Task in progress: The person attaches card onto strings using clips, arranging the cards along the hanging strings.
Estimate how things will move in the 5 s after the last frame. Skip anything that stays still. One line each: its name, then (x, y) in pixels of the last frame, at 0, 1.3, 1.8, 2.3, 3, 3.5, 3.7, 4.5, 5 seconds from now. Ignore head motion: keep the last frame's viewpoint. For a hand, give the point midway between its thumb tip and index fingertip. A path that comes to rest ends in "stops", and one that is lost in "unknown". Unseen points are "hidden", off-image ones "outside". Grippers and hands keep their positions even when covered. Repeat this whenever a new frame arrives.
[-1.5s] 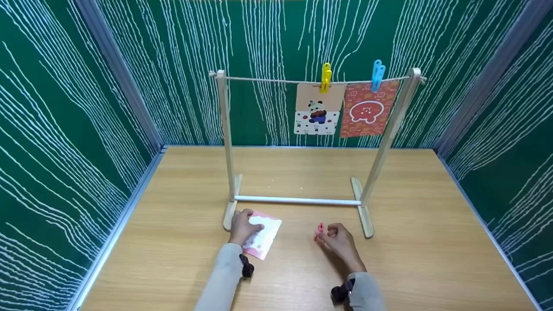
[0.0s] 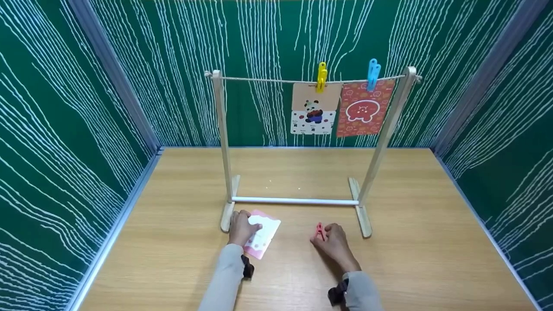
pink and white card: (262, 234) (261, 234) (259, 234) (257, 227) (258, 181) (259, 157) (260, 147) (262, 118) (262, 107)
red clothespin: (320, 231) (320, 228) (317, 228) (311, 224) (296, 199) (287, 165) (284, 151) (283, 104) (282, 82)
left hand: (267, 220) (267, 220) (264, 219) (259, 208) (254, 168) (255, 144) (254, 134) (256, 102) (254, 90)
right hand: (330, 233) (333, 227) (333, 224) (328, 213) (309, 189) (301, 160) (300, 146) (301, 99) (301, 76)

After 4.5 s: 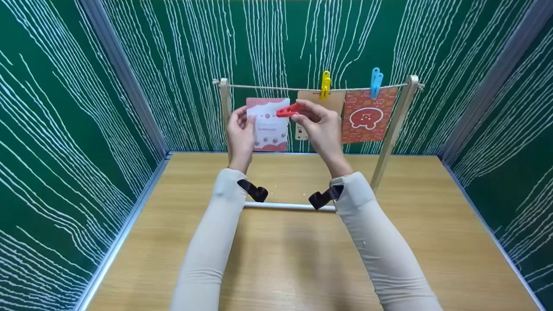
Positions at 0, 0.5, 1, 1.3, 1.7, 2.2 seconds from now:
red clothespin: (288, 111) (287, 90) (283, 84) (280, 84) (276, 87) (272, 90)
left hand: (261, 109) (260, 97) (259, 97) (260, 98) stops
right hand: (305, 106) (305, 84) (300, 77) (298, 76) (294, 77) (287, 79)

